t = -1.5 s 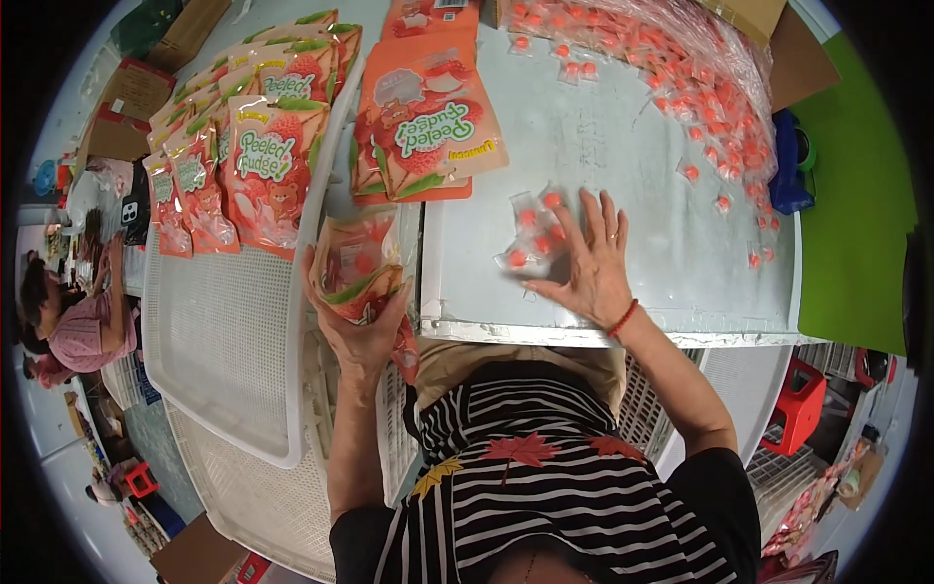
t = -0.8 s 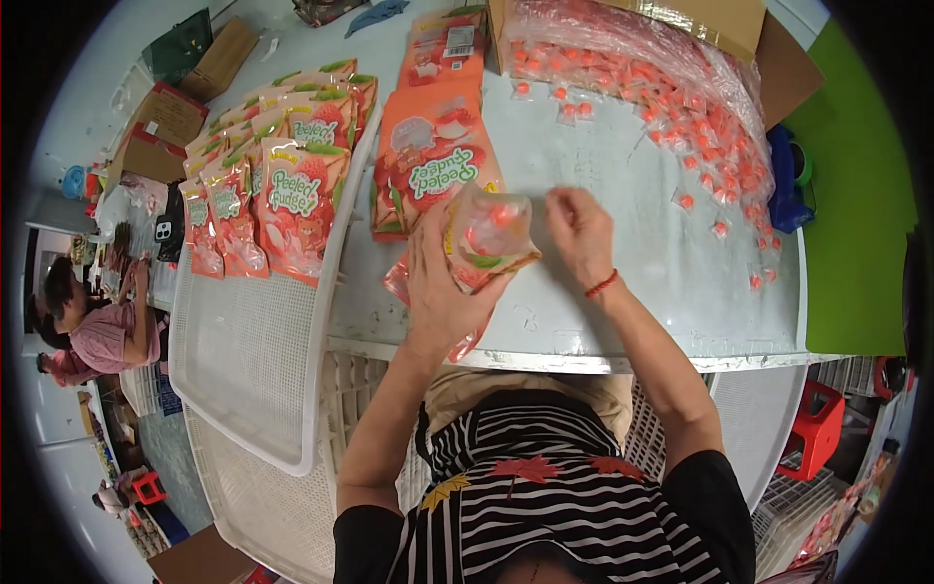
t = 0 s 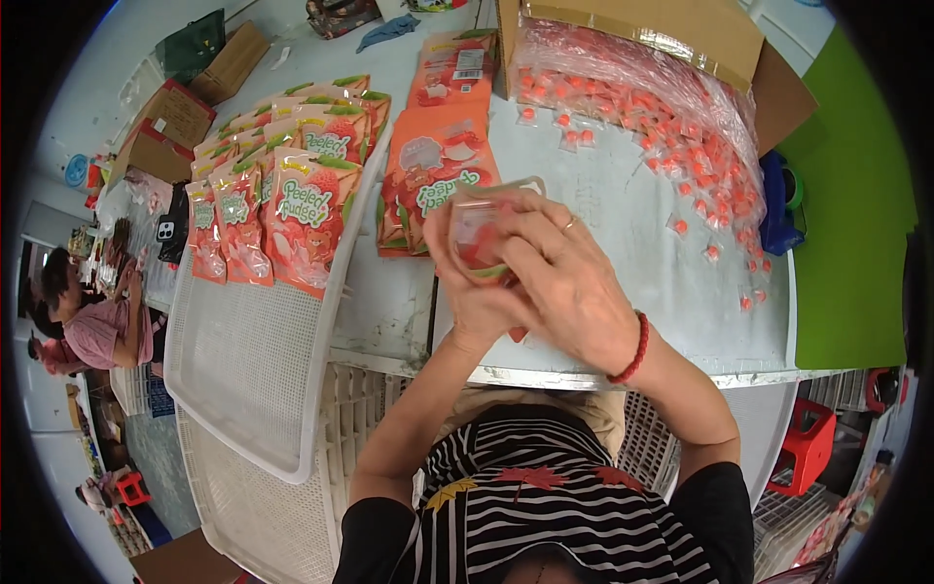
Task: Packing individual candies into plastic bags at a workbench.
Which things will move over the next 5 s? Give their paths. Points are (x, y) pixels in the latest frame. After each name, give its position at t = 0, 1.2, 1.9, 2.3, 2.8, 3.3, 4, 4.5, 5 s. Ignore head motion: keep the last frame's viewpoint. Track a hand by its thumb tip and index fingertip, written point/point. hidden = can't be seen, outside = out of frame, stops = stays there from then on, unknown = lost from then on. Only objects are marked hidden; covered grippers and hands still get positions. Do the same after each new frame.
orange Peeled Fudge pouch: (489, 241) (512, 356) (542, 376) (549, 369) (524, 351) (474, 322) (186, 260) (191, 236) (202, 225)
left hand: (539, 268)/(433, 206) (482, 314)/(489, 336) (490, 333)/(505, 330) (507, 320)/(518, 315) (494, 313)/(503, 308) (461, 273)/(465, 272) (233, 273)/(202, 264) (225, 223)/(190, 245) (226, 219)/(205, 220)
right hand: (490, 270)/(510, 234) (556, 382)/(550, 344) (583, 354)/(605, 339) (579, 351)/(590, 332) (549, 341)/(573, 331) (545, 327)/(563, 310) (247, 322)/(236, 285) (339, 340)/(322, 314) (350, 344)/(331, 310)

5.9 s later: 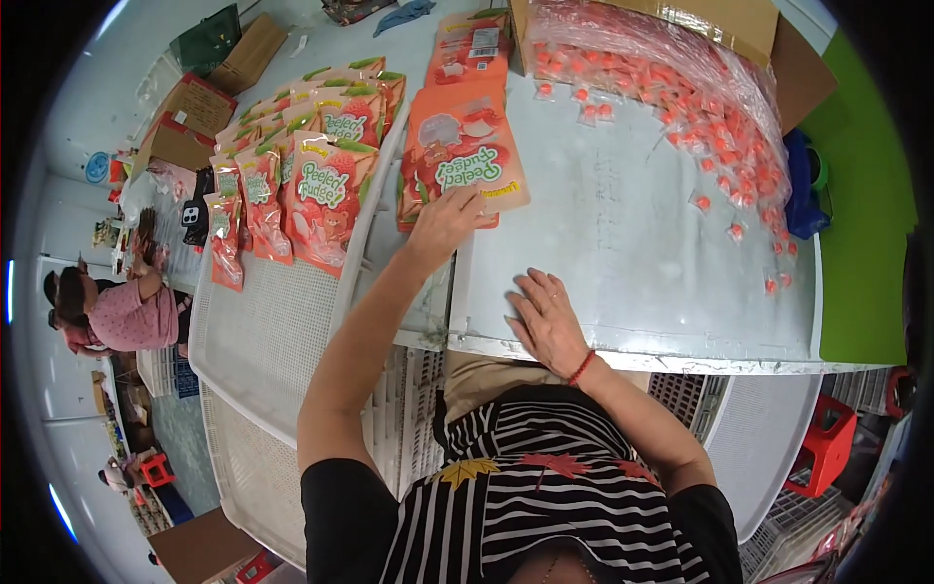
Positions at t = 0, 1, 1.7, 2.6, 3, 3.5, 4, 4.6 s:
orange Peeled Fudge pouch: (467, 153) (530, 179) (587, 213) (560, 300) (520, 281) (491, 303) (458, 306) (449, 300)
bunch of wrapped red candies: hidden hidden hidden hidden (731, 197) (676, 199) (639, 237) (639, 237)
left hand: (485, 222)/(481, 191) (545, 254)/(529, 254) (591, 278)/(607, 244) (608, 365)/(654, 304) (546, 301)/(542, 239) (516, 320)/(472, 256) (480, 319)/(435, 260) (472, 315)/(423, 258)
right hand: (515, 319)/(514, 296) (568, 244)/(566, 253) (607, 269)/(592, 264) (588, 320)/(606, 288) (678, 203)/(691, 183) (658, 188)/(669, 178) (750, 249)/(733, 240) (687, 258)/(705, 235)

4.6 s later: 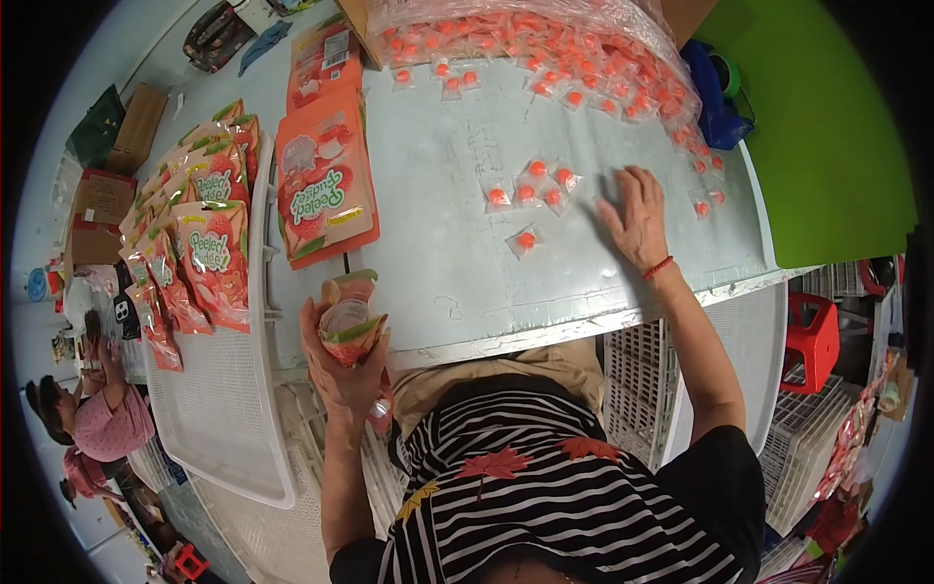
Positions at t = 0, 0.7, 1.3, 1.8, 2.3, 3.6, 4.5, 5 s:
orange Peeled Fudge pouch: (350, 328) (335, 314) (336, 309) (328, 319) (321, 328) (315, 315) stops
bunch of wrapped red candies: (530, 197) (419, 234) stops
bunch of wrapped red candies: hidden (562, 88) (518, 102) (448, 216) stops
bunch of wrapped red candies: hidden (454, 78) (454, 78) (454, 78) (454, 78) (494, 71) (528, 132) (528, 132)
left hand: (378, 335)/(308, 298) (367, 324)/(290, 287) (364, 319)/(290, 281) (361, 322)/(284, 291) (353, 332)/(276, 303) (350, 323)/(275, 291) (353, 318)/(276, 284) (359, 324)/(282, 290)
right hand: (596, 204)/(609, 174) (415, 253)/(412, 209) (511, 137)/(507, 113) (584, 171)/(587, 152) (570, 147)/(574, 124) (473, 93)/(474, 82) (643, 112)/(630, 103) (591, 159)/(614, 134)

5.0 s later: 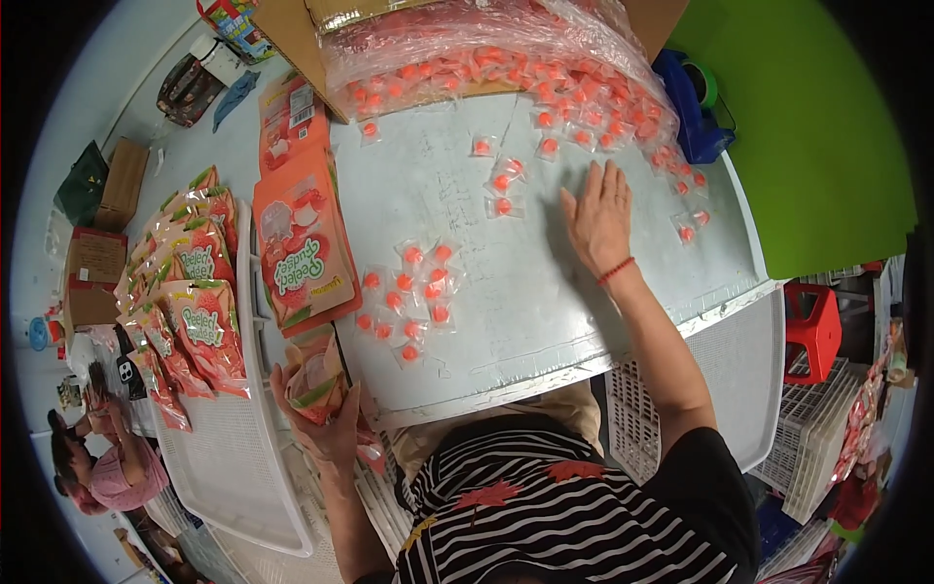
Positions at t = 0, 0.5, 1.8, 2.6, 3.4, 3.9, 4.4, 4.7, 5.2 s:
orange Peeled Fudge pouch: (317, 383) hidden (365, 328) (343, 339) (280, 372) (326, 344) (327, 341) (340, 336) (344, 316)
bunch of wrapped red candies: (394, 314) (394, 314) (394, 314) (394, 314) (412, 273) (407, 240) (375, 276) (390, 283) hidden
bunch of wrapped red candies: (501, 178) (509, 177) (449, 217) hidden hidden hidden hidden hidden hidden
right hand: (568, 198)/(590, 168) (536, 149)/(530, 134) (428, 195)/(428, 194) (379, 287)/(378, 268) (394, 351)/(377, 311) (396, 197)/(396, 218) (362, 271)/(360, 269) (375, 270)/(374, 273) (313, 229)/(331, 225)

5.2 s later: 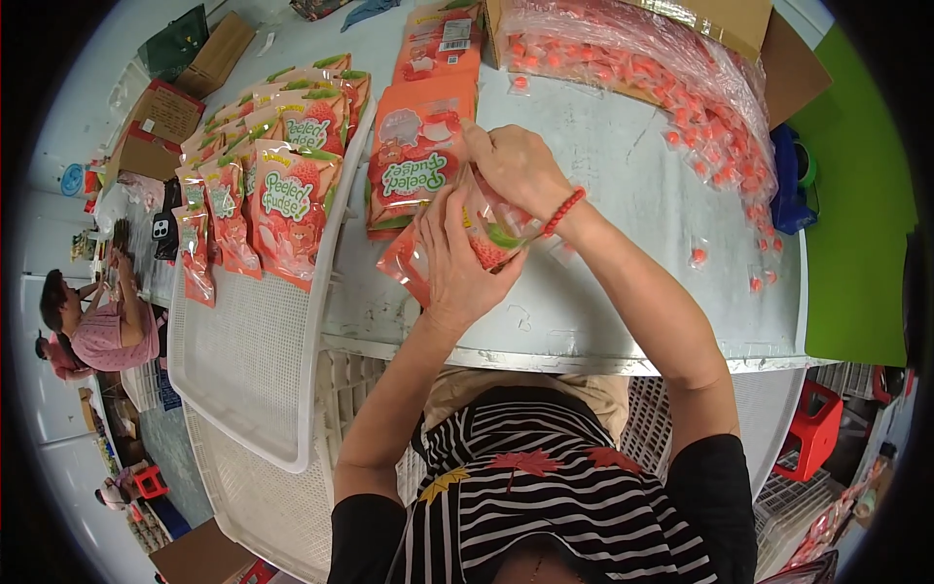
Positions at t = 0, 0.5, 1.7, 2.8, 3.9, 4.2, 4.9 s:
orange Peeled Fudge pouch: (460, 234) (444, 236) (445, 223) (462, 235) (438, 260) (466, 241) (461, 232)
left hand: (515, 247)/(462, 183) (511, 231)/(440, 167) (501, 255)/(385, 187) (528, 241)/(428, 164) (498, 288)/(384, 231) (538, 266)/(431, 206) (550, 250)/(438, 187)
right hand: (464, 140)/(473, 146) (443, 198)/(446, 178) (528, 176)/(536, 176) (448, 166)/(460, 169) (530, 200)/(538, 206) (504, 170)/(503, 172) (495, 259)/(498, 243)

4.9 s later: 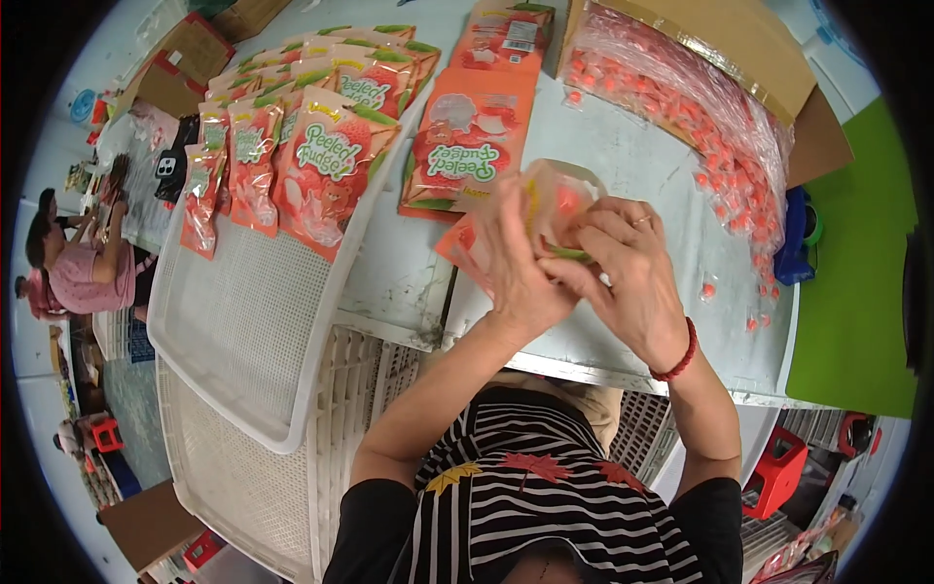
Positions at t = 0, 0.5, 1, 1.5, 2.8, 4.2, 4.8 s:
orange Peeled Fudge pouch: (525, 226) (581, 331) (582, 331) (591, 337) (585, 340) (184, 198) (233, 175)
left hand: (595, 260)/(512, 178) (577, 273)/(583, 261) (564, 288)/(573, 299) (553, 292)/(566, 291) (557, 301)/(565, 291) (210, 231)/(207, 210) (245, 187)/(211, 198)
right hand: (561, 258)/(566, 244) (627, 350)/(632, 331) (609, 366)/(612, 340) (632, 341)/(653, 326) (617, 345)/(632, 335) (375, 308)/(358, 286) (519, 313)/(518, 306)

